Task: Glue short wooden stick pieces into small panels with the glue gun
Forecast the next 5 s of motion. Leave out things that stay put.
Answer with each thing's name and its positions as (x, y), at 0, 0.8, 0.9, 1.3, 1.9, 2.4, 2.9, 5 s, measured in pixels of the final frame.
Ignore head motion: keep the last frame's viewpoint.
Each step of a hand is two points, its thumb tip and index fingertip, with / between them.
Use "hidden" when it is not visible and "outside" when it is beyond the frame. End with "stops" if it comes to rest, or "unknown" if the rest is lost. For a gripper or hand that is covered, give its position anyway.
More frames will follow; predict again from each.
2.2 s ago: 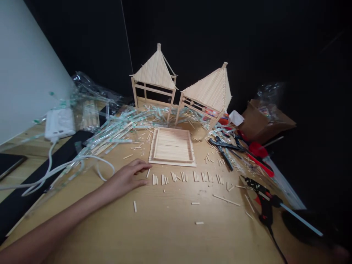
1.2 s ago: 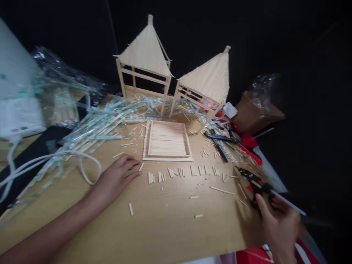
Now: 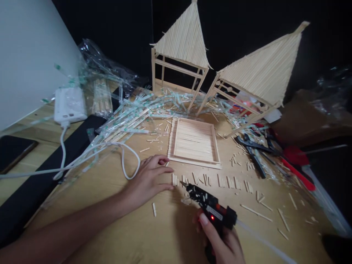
black hot glue gun: (212, 208) (193, 198) (193, 198) (192, 197) (190, 197) (191, 200) (191, 203) (196, 208)
right hand: (200, 214)/(198, 214) (186, 205)/(189, 197) (186, 204)/(189, 196) (183, 203)/(187, 194) (183, 203)/(185, 195) (184, 208)/(186, 199) (184, 211)/(187, 200) (188, 218)/(191, 207)

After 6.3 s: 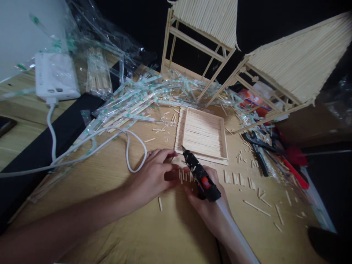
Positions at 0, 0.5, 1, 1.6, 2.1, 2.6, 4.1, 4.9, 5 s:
black hot glue gun: (202, 178) (197, 178) (197, 174) (196, 175) (196, 174) (224, 203) (212, 198) (213, 202) (214, 203)
right hand: (189, 185)/(191, 172) (186, 182)/(189, 174) (184, 179)/(191, 173) (188, 182)/(191, 175) (186, 180)/(192, 174) (206, 205)/(204, 201) (197, 201)/(199, 213) (197, 206)/(199, 220) (198, 207)/(199, 220)

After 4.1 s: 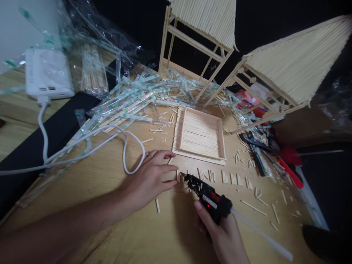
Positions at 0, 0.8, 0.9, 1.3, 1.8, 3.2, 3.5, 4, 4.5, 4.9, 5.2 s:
black hot glue gun: (210, 199) (211, 203) (212, 204) (214, 210) (202, 177) (196, 175) (196, 176) (196, 177) (209, 182) (216, 205) (212, 200)
right hand: (195, 202)/(197, 214) (195, 208)/(197, 222) (196, 208)/(197, 222) (199, 213)/(201, 230) (192, 184)/(192, 172) (189, 180)/(188, 176) (188, 181)/(190, 179) (188, 181)/(188, 177) (195, 185)/(198, 172) (203, 212)/(202, 211) (198, 203)/(195, 207)

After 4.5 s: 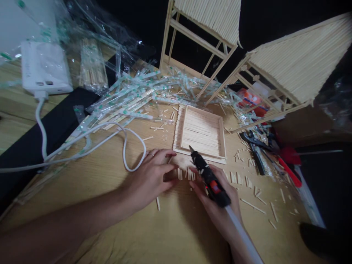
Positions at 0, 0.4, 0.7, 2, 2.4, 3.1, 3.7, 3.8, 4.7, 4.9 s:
black hot glue gun: (210, 180) (217, 203) (212, 198) (214, 205) (207, 181) (199, 175) (198, 175) (203, 176) (199, 176) (195, 175)
right hand: (196, 183)/(199, 171) (203, 210)/(202, 209) (199, 201)/(195, 205) (201, 211)/(205, 231) (194, 185)/(195, 174) (192, 181)/(191, 173) (190, 180)/(189, 174) (192, 180)/(193, 172) (195, 183)/(194, 176) (194, 183)/(192, 178)

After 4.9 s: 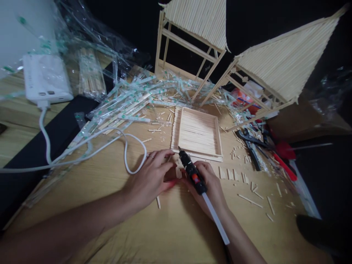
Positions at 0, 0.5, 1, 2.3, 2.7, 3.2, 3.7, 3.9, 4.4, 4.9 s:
black hot glue gun: (193, 174) (192, 173) (188, 161) (200, 174) (190, 178) (217, 199) (208, 197) (208, 196) (207, 197) (208, 203)
small panel of short wooden sticks: (179, 173) (177, 174) (174, 165) stops
small bunch of short wooden sticks: hidden hidden hidden (187, 175) (177, 178) stops
left hand: (175, 179)/(176, 167) (175, 180)/(176, 169) (172, 169)/(173, 160) (175, 177)/(178, 168) (171, 185)/(172, 177) (174, 183)/(179, 174) (175, 184)/(178, 174) stops
right hand: (192, 181)/(190, 176) (189, 179)/(189, 178) (183, 169)/(182, 163) (189, 182)/(192, 173) (182, 183)/(186, 178) (201, 202)/(200, 199) (195, 201)/(194, 209) (196, 200)/(193, 204) (195, 201)/(194, 213) (196, 207)/(195, 218)

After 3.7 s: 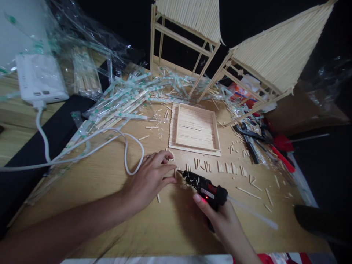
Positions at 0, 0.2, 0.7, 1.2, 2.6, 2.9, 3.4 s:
black hot glue gun: (206, 190) (206, 189) (205, 190) (206, 196) (196, 171) (193, 172) (192, 173)
right hand: (194, 194)/(193, 202) (195, 193)/(192, 197) (193, 194)/(193, 205) (194, 200)/(194, 210) (188, 178)/(189, 171) (183, 177)/(185, 171) (184, 180)/(185, 174)

